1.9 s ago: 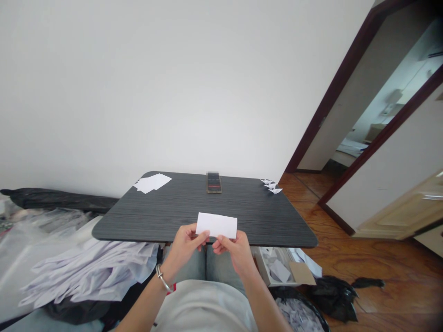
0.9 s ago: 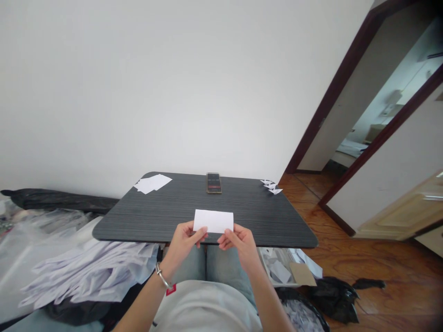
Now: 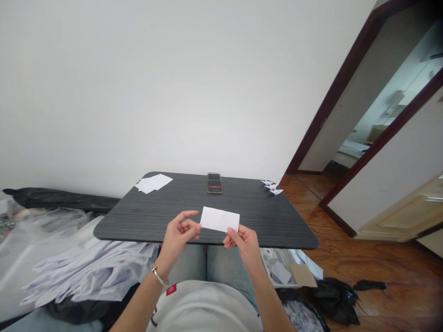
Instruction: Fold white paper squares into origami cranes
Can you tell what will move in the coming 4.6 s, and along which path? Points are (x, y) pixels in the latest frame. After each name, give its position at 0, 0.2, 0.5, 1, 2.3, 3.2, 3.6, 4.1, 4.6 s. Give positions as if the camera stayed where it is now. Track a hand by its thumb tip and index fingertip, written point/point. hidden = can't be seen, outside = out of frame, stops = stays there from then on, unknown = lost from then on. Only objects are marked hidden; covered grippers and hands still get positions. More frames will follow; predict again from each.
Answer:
white paper square: (220, 220) (221, 219) (218, 221) (217, 222) (213, 231) (215, 230) (215, 225) (216, 223) (215, 232)
left hand: (202, 226)/(198, 213) (195, 220)/(195, 212) (201, 219)/(205, 220) (206, 228)/(209, 222) (205, 226)/(208, 221) (209, 234)/(208, 236) (201, 225)/(199, 221) (194, 217)/(199, 215) (199, 226)/(202, 224)
right hand: (229, 227)/(226, 235) (229, 227)/(227, 235) (227, 229)/(223, 235) (227, 229)/(224, 235) (228, 227)/(232, 241) (232, 225)/(230, 231) (232, 224)/(231, 233) (234, 224)/(231, 232) (233, 228)/(232, 225)

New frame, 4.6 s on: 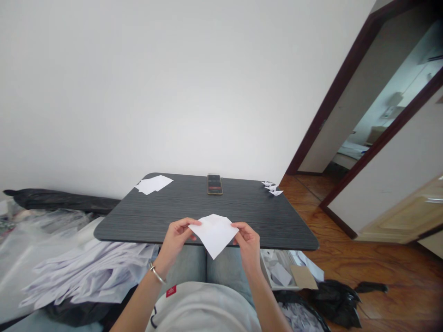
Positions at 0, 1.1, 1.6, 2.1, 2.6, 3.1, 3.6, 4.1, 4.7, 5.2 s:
white paper square: (215, 233) (213, 231) (212, 233) (215, 231) (213, 234) (213, 234) (216, 229) (217, 225) (217, 235) (217, 242)
left hand: (199, 227)/(201, 225) (201, 227)/(201, 216) (200, 225)/(198, 213) (195, 223)/(198, 214) (197, 233)/(201, 233) (196, 234)/(200, 234) (196, 237)/(198, 239) (201, 230)/(198, 236) (209, 240)/(207, 240) (207, 245)/(206, 246)
right hand: (233, 229)/(231, 226) (228, 229)/(232, 220) (226, 231)/(229, 223) (228, 229)/(231, 225) (230, 228)/(231, 221) (228, 237)/(226, 236) (230, 236)/(231, 241) (232, 229)/(235, 238) (226, 241)/(230, 240) (229, 245)/(229, 249)

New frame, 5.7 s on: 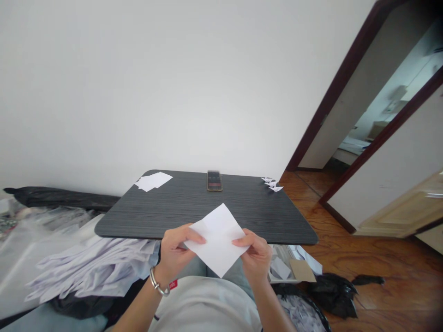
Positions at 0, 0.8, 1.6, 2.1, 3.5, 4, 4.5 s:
white paper square: (219, 240) (216, 243) (218, 245) (218, 241) (216, 221) stops
left hand: (205, 243)/(202, 247) (207, 248)/(203, 245) (210, 251)/(200, 252) (210, 247)/(202, 249) (213, 229)/(200, 224) stops
right hand: (232, 242)/(233, 250) (230, 243)/(231, 252) (231, 244)/(232, 251) (230, 244)/(231, 251) (229, 228)/(227, 237) stops

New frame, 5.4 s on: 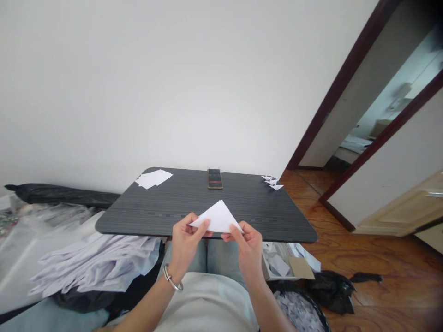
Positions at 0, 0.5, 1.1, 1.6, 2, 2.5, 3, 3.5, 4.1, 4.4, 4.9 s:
left hand: (209, 221)/(200, 231) (210, 224)/(209, 211) (210, 221)/(211, 210) (209, 221)/(210, 210) (209, 220)/(209, 208) (211, 222)/(206, 205) (215, 223)/(203, 206) (215, 228)/(209, 223) stops
right hand: (231, 225)/(229, 235) (229, 228)/(231, 241) (229, 225)/(228, 226) (229, 224)/(227, 230) (229, 223)/(228, 231) (228, 225)/(228, 232) (229, 224)/(228, 231) (229, 224)/(228, 231) (231, 226)/(232, 224) (232, 226)/(232, 230) (234, 226)/(233, 233)

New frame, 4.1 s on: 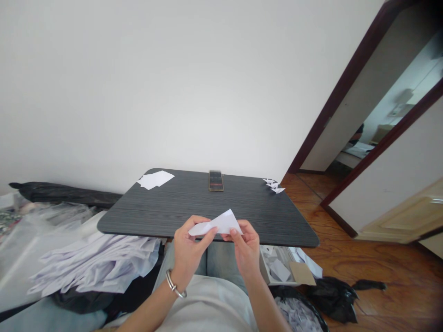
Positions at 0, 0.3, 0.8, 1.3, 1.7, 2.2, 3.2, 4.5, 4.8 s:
white paper square: (221, 224) (221, 224) (221, 224) (221, 227) (221, 227) (221, 227) (219, 227) (213, 215) (219, 218)
left hand: (215, 229)/(210, 226) (215, 229)/(210, 226) (216, 230)/(211, 227) (217, 233)/(213, 229) (218, 234)/(213, 228) (217, 232)/(210, 229) (213, 229)/(202, 225) (208, 218)/(201, 215) (214, 220)/(207, 217)
right hand: (232, 228)/(232, 227) (233, 228)/(232, 232) (234, 228)/(233, 235) (237, 230)/(237, 236) (237, 230)/(237, 237) (236, 231)/(237, 238) (233, 238)/(237, 230) (233, 227)/(227, 220) (219, 228)/(218, 226)

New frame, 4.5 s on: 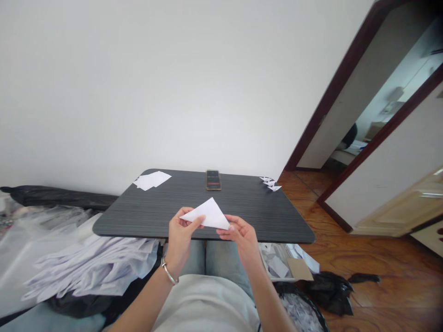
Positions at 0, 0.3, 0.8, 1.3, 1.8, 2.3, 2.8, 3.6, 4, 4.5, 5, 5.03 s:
white paper square: (209, 214) (215, 216) (218, 217) (213, 214) (211, 213) (216, 215) (221, 217) (224, 216) (230, 214) (225, 215) stops
left hand: (204, 217)/(197, 214) (210, 219)/(203, 216) (213, 220)/(205, 218) (209, 217)/(201, 212) (207, 216)/(198, 210) (212, 217)/(204, 211) (216, 220)/(207, 211) (206, 216)/(198, 212) (189, 210)/(187, 207) (222, 227)/(224, 230) (216, 224)/(216, 225) (215, 224)/(215, 226)
right hand: (228, 225)/(223, 218) (215, 227)/(214, 224) (213, 226)/(213, 222) (224, 222)/(222, 225) (230, 221)/(226, 231) (218, 224)/(216, 226) (218, 222)/(217, 226) (222, 220)/(221, 223) (228, 218)/(228, 219) (223, 221)/(222, 229) (223, 220)/(223, 226) (224, 220)/(223, 225)

